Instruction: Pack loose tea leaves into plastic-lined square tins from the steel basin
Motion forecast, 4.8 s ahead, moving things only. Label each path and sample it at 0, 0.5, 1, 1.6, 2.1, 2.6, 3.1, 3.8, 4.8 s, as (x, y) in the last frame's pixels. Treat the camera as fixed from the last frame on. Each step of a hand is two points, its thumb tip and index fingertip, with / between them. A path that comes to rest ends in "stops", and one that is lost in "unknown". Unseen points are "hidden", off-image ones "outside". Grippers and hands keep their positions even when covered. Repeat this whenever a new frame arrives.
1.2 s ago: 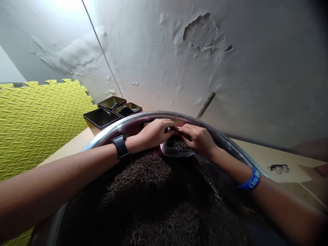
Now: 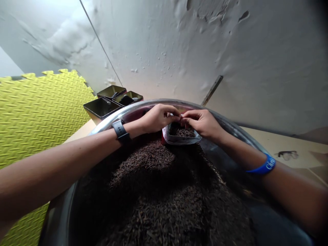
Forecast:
red square tin with plastic liner: (182, 134) (181, 134) (181, 128) (180, 131) (180, 126) (178, 129) (180, 132) stops
left hand: (179, 118)/(182, 119) (178, 119)/(179, 118) (175, 119)/(177, 118) (173, 122)/(176, 121) (178, 122)/(177, 121) (176, 120)/(181, 121) (179, 121)/(180, 117) (179, 120)/(181, 118) (176, 117)/(179, 116)
right hand: (182, 121)/(180, 123) (181, 119)/(179, 120) (168, 140)/(168, 144) (158, 166)/(152, 166) (168, 144)/(165, 146) (176, 138)/(174, 140) (185, 120)/(185, 123) (184, 122)/(184, 124) (186, 118)/(180, 118)

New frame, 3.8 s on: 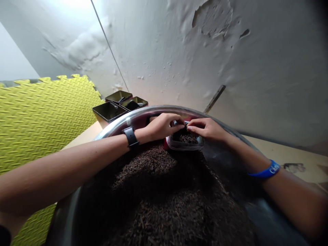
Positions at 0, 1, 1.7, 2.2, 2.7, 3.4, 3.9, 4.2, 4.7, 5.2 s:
left hand: (183, 126)/(185, 125) (180, 123)/(183, 123) (179, 127)/(181, 126) (179, 130)/(182, 129) (181, 134)/(182, 133) (179, 142)/(178, 141) (179, 139)/(180, 139) (180, 136)/(182, 134) (180, 132)/(184, 129) (181, 130)/(185, 127)
right hand: (188, 129)/(187, 131) (190, 125)/(184, 124) (178, 181)/(172, 165) (180, 184)/(174, 168) (182, 181)/(177, 178) (188, 146)/(183, 145) (189, 145)/(182, 142) (189, 144)/(182, 136) (195, 141)/(185, 131) (173, 181)/(163, 170)

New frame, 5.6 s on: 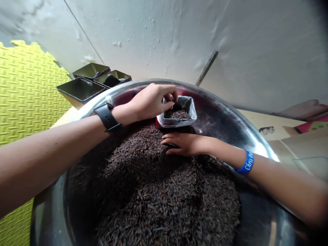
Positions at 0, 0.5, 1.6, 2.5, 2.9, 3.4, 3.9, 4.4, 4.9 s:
red square tin with plastic liner: (176, 114) (177, 114) (177, 114) (178, 114) (178, 115) (177, 115) (174, 125) stops
handful of dark tea leaves: hidden hidden hidden (182, 158) (180, 144) (182, 135) (182, 128) hidden hidden
left hand: (173, 104)/(176, 101) (173, 107)/(178, 104) (173, 105)/(178, 104) (174, 106)/(178, 106) (173, 108)/(178, 109) (171, 106)/(172, 106) (175, 109)/(179, 109) (175, 105)/(178, 106) (173, 97)/(178, 97)
right hand: (166, 155)/(161, 145) (173, 170)/(165, 149) (180, 179)/(173, 160) (178, 175)/(174, 159) (170, 156)/(171, 150) (172, 140)/(175, 136) (173, 129)/(176, 123) (173, 125)/(167, 120) (180, 121)/(174, 117)

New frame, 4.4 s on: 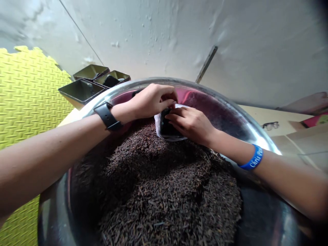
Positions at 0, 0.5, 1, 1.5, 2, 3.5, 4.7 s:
left hand: (173, 102)/(177, 103) (171, 94)/(177, 94) (177, 99)/(179, 100) (180, 104)/(180, 107) (179, 103)/(180, 106) (179, 104)/(178, 106) (183, 107)/(182, 109)
right hand: (172, 123)/(167, 117) (179, 118)/(172, 114) (175, 129)/(169, 127) (177, 124)/(177, 127) (174, 132)/(173, 133) (171, 134)/(174, 136) (171, 133)/(169, 132)

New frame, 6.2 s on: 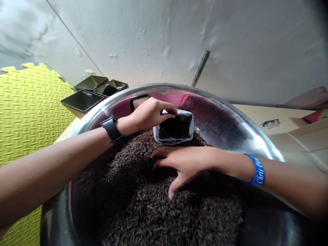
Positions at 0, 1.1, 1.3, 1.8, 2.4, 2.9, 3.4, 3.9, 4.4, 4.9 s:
left hand: (174, 116)/(178, 115) (173, 106)/(175, 109) (174, 105)/(175, 109) (176, 113)/(180, 113) (174, 114)/(178, 114) (174, 114)/(178, 115) (173, 114)/(177, 114) (172, 114)/(175, 114) (169, 112)/(173, 112) (168, 111)/(172, 110)
right hand: (172, 201)/(153, 170) (165, 139)/(166, 134) (166, 131)/(164, 124) (169, 127)/(163, 124) (168, 129)/(166, 128) (169, 133)/(163, 131) (172, 132)/(161, 130) (172, 128)/(161, 126) (123, 177)/(118, 155) (103, 196)/(109, 168)

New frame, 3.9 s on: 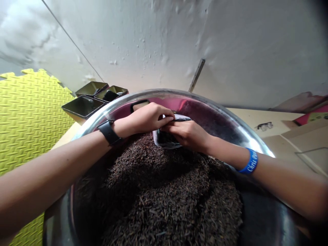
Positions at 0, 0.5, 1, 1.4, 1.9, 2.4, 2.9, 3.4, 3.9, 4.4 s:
red square tin with plastic liner: (172, 131) (172, 129) (171, 128) (172, 128) (171, 129) (172, 129) (171, 117) stops
handful of dark tea leaves: hidden hidden hidden hidden (143, 185) (162, 186) (171, 179) (168, 161) (167, 99) (174, 100)
left hand: (172, 118)/(175, 119) (169, 117)/(173, 116) (168, 116)/(172, 115) (168, 116)/(172, 115) (168, 117)/(172, 116) (168, 117)/(172, 116) (163, 113)/(167, 106) (163, 110)/(167, 104) (159, 103)/(163, 105) (160, 105)/(165, 100)
right hand: (172, 132)/(161, 131) (125, 181)/(119, 159) (105, 202)/(110, 173) (119, 206)/(128, 184) (136, 205)/(140, 186) (157, 208)/(153, 185) (169, 195)/(162, 177) (165, 173)/(160, 163) (161, 107)/(160, 103) (167, 106)/(165, 100)

